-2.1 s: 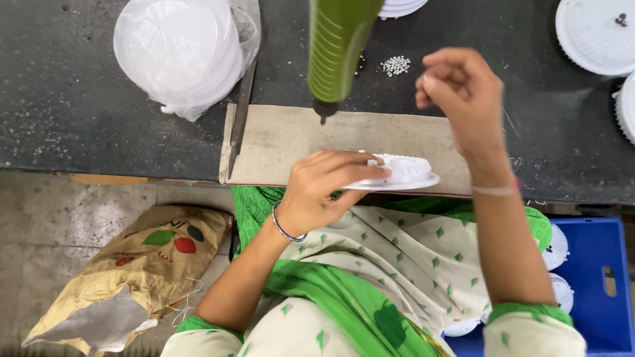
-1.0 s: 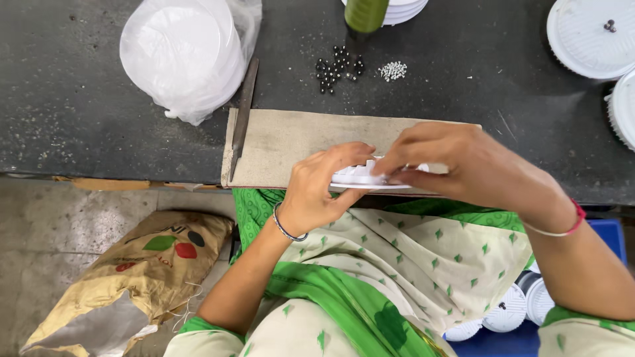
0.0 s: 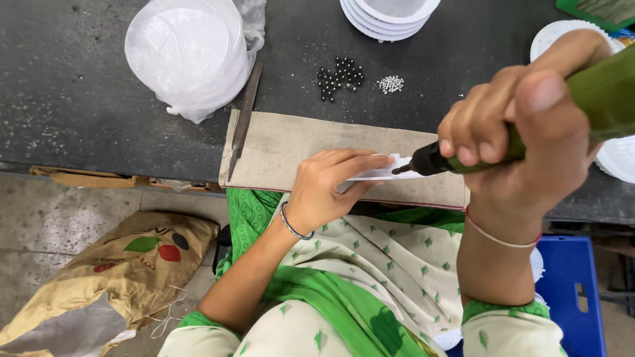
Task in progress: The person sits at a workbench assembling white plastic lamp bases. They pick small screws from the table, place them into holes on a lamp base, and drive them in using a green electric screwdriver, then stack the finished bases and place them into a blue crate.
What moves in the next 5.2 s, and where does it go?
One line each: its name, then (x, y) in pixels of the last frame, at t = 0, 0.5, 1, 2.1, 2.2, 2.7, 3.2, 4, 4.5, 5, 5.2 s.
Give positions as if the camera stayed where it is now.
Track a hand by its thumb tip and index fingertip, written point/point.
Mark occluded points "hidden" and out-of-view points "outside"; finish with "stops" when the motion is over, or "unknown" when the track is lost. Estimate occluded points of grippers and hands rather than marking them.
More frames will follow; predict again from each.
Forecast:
white round lamp base with cover: (387, 171) (388, 170) (390, 170) (388, 169) (389, 164) (382, 173) (348, 148) (356, 185) (355, 182) (366, 182) (366, 182)
green electric screwdriver: (546, 121) (542, 120) (542, 124) (542, 124) (550, 116) (524, 40) outside stops
left hand: (373, 182)/(390, 157) (374, 182)/(392, 156) (373, 183)/(391, 158) (375, 179)/(375, 121) (378, 177)/(375, 117) (370, 184)/(380, 154) (319, 153)/(301, 128) (342, 195)/(361, 183) (337, 195)/(348, 182) (346, 196)/(366, 188) (351, 196)/(367, 187)
right hand: (546, 84)/(530, 112) (530, 82)/(519, 111) (530, 90)/(523, 114) (503, 92)/(510, 115) (497, 88)/(508, 109) (466, 34)/(477, 41) (380, 173)/(370, 148) (362, 187)/(385, 127) (428, 116)/(432, 107) (384, 97)/(387, 91) (394, 100)/(396, 98)

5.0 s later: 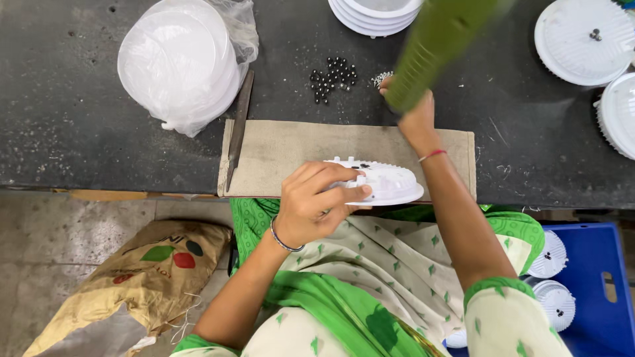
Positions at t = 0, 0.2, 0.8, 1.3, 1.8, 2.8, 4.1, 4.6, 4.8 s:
white round lamp base with cover: (365, 183) (365, 183) (366, 179) (366, 185) (368, 192) (365, 182) (378, 169) (384, 167) (384, 166)
green electric screwdriver: (439, 45) (439, 45) (439, 45) (439, 45) (439, 45) hidden (560, 78) (553, 95) (554, 94)
small silver screw: hidden (392, 92) (395, 106) (396, 147) (398, 213) (395, 191) hidden hidden hidden
left hand: (347, 198)/(365, 190) (352, 198)/(366, 189) (357, 196)/(366, 182) (356, 203)/(366, 189) (369, 212)/(382, 194) (372, 200)/(375, 178) (363, 181)/(380, 161) (374, 176)/(388, 157) (377, 176)/(390, 157)
right hand: (384, 92)/(386, 86) (394, 95)/(397, 92) (399, 106)/(403, 103) (438, 155)/(436, 152) (409, 222)/(407, 210) (403, 191)/(402, 186) (511, 52)/(512, 70) (504, 70)/(510, 94) (502, 70)/(508, 96)

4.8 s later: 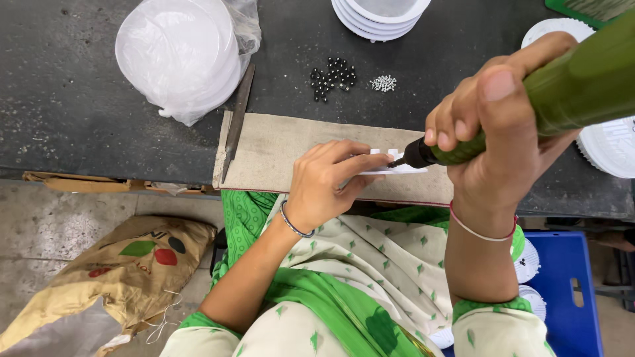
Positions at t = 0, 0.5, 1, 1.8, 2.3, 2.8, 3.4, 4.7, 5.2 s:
white round lamp base with cover: (383, 163) (385, 162) (388, 158) (384, 163) (469, 154) (524, 134) (537, 133) stops
white round ribbed lamp base: (383, 5) (383, 5) (383, 5) (383, 5) (383, 5) (383, 5) (383, 5) (395, 143) (358, 149)
green electric screwdriver: (541, 104) (540, 109) (558, 109) (368, 27) stops
left hand: (372, 175)/(386, 157) (376, 176)/(381, 138) (381, 174)/(375, 120) (337, 163)/(331, 136) (364, 169)/(350, 130) (312, 177)/(310, 155) (299, 135)/(298, 119) (311, 136)/(306, 119) (355, 208)/(330, 138)
right hand: (502, 74)/(505, 100) (489, 78)/(500, 97) (481, 92)/(490, 112) (465, 104)/(424, 91) (481, 180)/(478, 171) (536, 157)/(550, 154) (390, 54)/(397, 34) (451, 164)/(442, 157) (403, 174)/(402, 168)

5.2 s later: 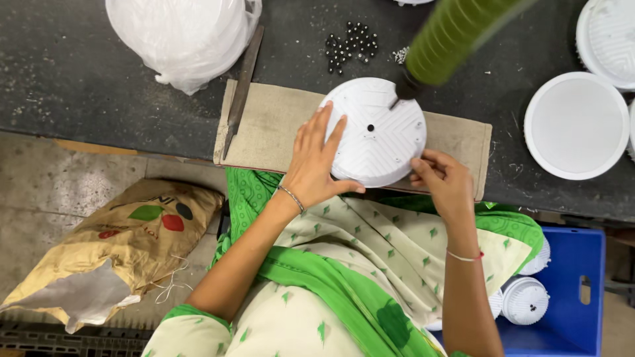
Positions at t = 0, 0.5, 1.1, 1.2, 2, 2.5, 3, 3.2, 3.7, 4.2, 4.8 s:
green electric screwdriver: (454, 35) (454, 35) (499, 13) (541, 26) (520, 66) (481, 65) (499, 89) (495, 74) (491, 65) (489, 74) (514, 44)
small black plastic clamp: hidden hidden hidden hidden hidden (339, 82) (350, 98) (351, 97) (355, 94) (357, 99) (365, 107)
left hand: (362, 191)/(341, 115) (357, 185)/(337, 120) (345, 144)/(336, 111) (338, 102)/(341, 87) (362, 30)/(366, 31) (339, 85)/(335, 80) (349, 101)/(345, 94) (351, 99)/(347, 90) (353, 97)/(350, 89) (355, 103)/(352, 94) (359, 112)/(361, 106)
right hand: (417, 158)/(416, 152) (483, 103)/(481, 91) (439, 13)/(459, 19) (476, 20)/(488, 38) (445, 80)/(449, 94) (410, 73)/(417, 88) (422, 82)/(421, 96) (422, 73)/(427, 83) (419, 66)/(422, 84) (414, 73)/(417, 85) (441, 47)/(443, 64)

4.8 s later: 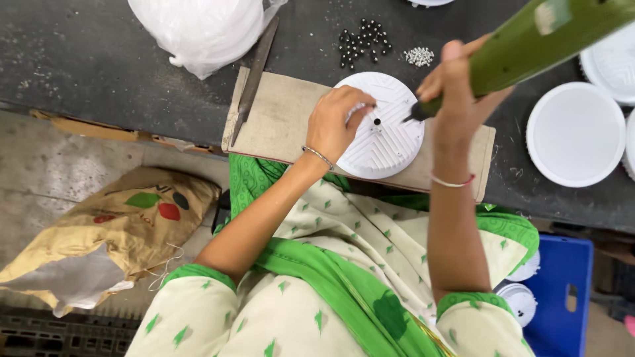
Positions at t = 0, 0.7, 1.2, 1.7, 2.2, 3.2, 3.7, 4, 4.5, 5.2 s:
green electric screwdriver: (521, 52) (552, 97) (546, 92) (535, 77) (499, 72) (498, 74) (486, 53) (508, 57) (506, 61) (526, 52)
small black plastic clamp: (371, 105) (374, 120) (377, 129) stops
left hand: (365, 109)/(367, 104) (365, 130)/(369, 128) (348, 133)/(370, 123) (343, 146)/(370, 126) (340, 151)/(378, 127) (353, 147)/(378, 126) (355, 143)/(380, 122) (353, 140)/(374, 114) (355, 143)/(371, 111) (353, 138)/(363, 104)
right hand: (453, 48)/(453, 66) (497, 82)/(494, 103) (482, 84)/(479, 104) (467, 74)/(467, 92) (433, 68)/(436, 84) (432, 72)/(438, 81) (425, 59)/(426, 77) (441, 55)/(442, 73) (438, 61)/(439, 78) (457, 48)/(453, 67)

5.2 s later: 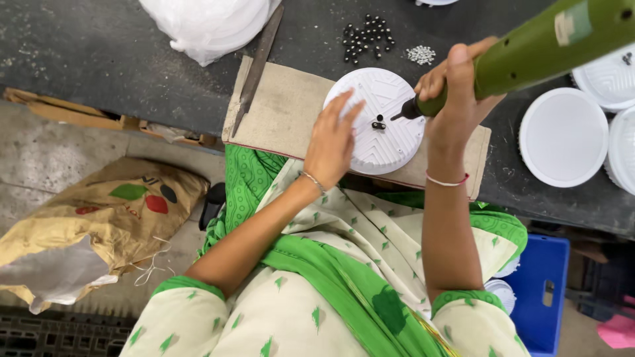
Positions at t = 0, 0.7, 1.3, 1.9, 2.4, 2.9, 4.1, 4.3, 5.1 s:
white round ribbed lamp base: (375, 120) (375, 120) (367, 111) (399, 137) (380, 124) (383, 125) (383, 125) (383, 125) (376, 128)
green electric screwdriver: (526, 55) (500, 25) outside stops
translucent white round cover: hidden hidden hidden outside outside outside (290, 94) (331, 139) (385, 124)
small black plastic clamp: (378, 126) (378, 126) (364, 97) hidden hidden hidden hidden hidden hidden
left hand: (350, 134)/(362, 100) (316, 170)/(318, 168) (326, 111)/(343, 110) (359, 189)/(363, 173) (333, 148)/(338, 142) (244, 18)/outside (233, 93)/(227, 73) (273, 124)/(273, 107) (339, 145)/(335, 111)
right hand: (461, 48)/(455, 66) (426, 95)/(420, 96) (443, 109)/(428, 109) (474, 111)/(438, 106) (434, 124)/(430, 108) (455, 115)/(456, 112) (417, 129)/(421, 119) (377, 163)/(386, 142) (422, 140)/(427, 126)

